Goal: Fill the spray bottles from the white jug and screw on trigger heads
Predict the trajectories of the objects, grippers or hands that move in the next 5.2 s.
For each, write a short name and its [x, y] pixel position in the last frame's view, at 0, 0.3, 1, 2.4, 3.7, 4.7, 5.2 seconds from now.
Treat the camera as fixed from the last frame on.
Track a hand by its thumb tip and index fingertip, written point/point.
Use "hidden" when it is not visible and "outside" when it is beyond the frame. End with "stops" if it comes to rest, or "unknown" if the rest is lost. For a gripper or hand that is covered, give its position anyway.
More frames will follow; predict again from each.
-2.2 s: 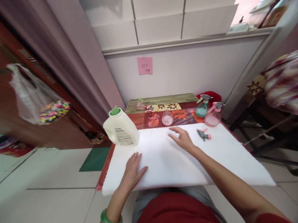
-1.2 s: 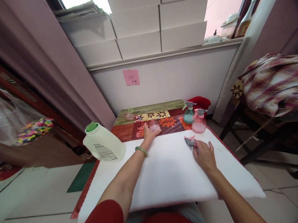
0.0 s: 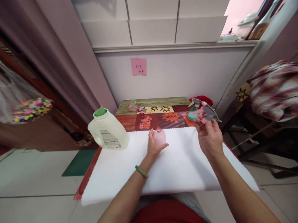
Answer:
translucent pink bottle: [160, 137] [160, 137] [158, 136] [164, 145] [163, 148] [162, 146] [163, 149]
grey and pink trigger head: [208, 113] [182, 99] [158, 119] [176, 113] [175, 117] stops
left hand: [168, 144]/[153, 130] [166, 145]/[153, 131] [165, 145]/[155, 130] [154, 138]/[174, 149] [169, 155]/[163, 150] [153, 142]/[160, 140] [166, 154]/[157, 157]
right hand: [208, 120]/[205, 119] [182, 107]/[181, 105] [160, 124]/[161, 121] [180, 117]/[174, 121] [176, 120]/[171, 126] [178, 125]/[172, 126] [178, 122]/[172, 127]

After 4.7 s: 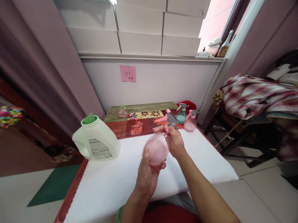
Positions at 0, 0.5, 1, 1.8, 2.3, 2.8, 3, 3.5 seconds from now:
translucent pink bottle: [157, 149] [158, 151] [157, 151] [153, 149] [146, 146] [165, 140] [177, 133] [175, 121]
grey and pink trigger head: [169, 119] [170, 120] [175, 123] [168, 122] [153, 122] [169, 123] [182, 120] [178, 109]
left hand: [149, 146]/[155, 143] [160, 157]/[153, 160] [147, 141]/[161, 144] [149, 152]/[150, 145] [136, 146]/[147, 141] [155, 150]/[150, 145] [157, 157]/[155, 152] [157, 159]/[156, 153]
right hand: [171, 126]/[165, 129] [170, 124]/[165, 129] [172, 129]/[167, 131] [165, 128]/[159, 132] [141, 153]/[151, 134] [160, 142]/[169, 130] [171, 133]/[180, 127] [170, 121]/[177, 116]

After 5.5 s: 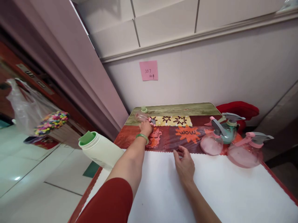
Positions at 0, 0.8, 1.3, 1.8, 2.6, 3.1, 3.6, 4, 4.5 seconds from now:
translucent pink bottle: [142, 118] [140, 124] [154, 159] [156, 183] outside outside outside [146, 195] [145, 173]
grey and pink trigger head: hidden [153, 121] [166, 136] [184, 159] [177, 208] [175, 201] outside [239, 188] [248, 185]
right hand: [176, 150]/[179, 148] [176, 151]/[179, 148] [168, 156]/[171, 144] [177, 157]/[175, 158] [167, 204]/[164, 200] [163, 196]/[162, 185] outside/[264, 206] [237, 191]/[251, 197] [255, 186]/[267, 187]

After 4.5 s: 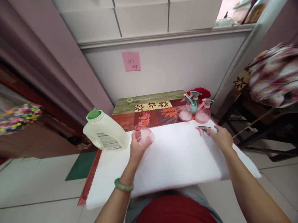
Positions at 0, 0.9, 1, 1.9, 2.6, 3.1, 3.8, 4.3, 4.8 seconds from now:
white jug with green spout: [106, 132] [106, 132] [106, 132] [106, 132] [106, 132] [106, 136] [129, 131] [127, 127] [121, 124]
translucent pink bottle: [145, 136] [158, 117] [157, 115] [158, 120] stops
left hand: [151, 140]/[140, 130] [162, 122]/[153, 111] [161, 121]/[152, 109] [146, 141]/[136, 131] [97, 157]/[90, 158] [95, 140]/[90, 138] [109, 130]/[107, 125] [116, 143]/[113, 136] [115, 140]/[107, 132]
right hand: [206, 128]/[212, 128] [180, 139]/[179, 140] [179, 140]/[178, 141] [179, 141]/[178, 142] [133, 145]/[136, 135] [125, 144]/[130, 132] [129, 143]/[132, 132] [135, 136]/[135, 127] [142, 123]/[139, 121]

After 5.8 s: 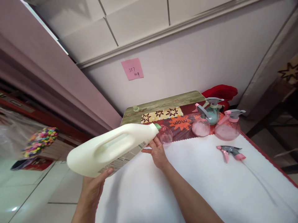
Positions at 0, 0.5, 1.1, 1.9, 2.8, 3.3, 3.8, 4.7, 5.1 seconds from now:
left hand: [114, 164]/[103, 148] [114, 163]/[102, 145] [114, 164]/[101, 145] [111, 161]/[100, 143] [112, 160]/[99, 142] [111, 161]/[101, 145] [112, 161]/[99, 144] [112, 161]/[100, 145] [112, 161]/[98, 144]

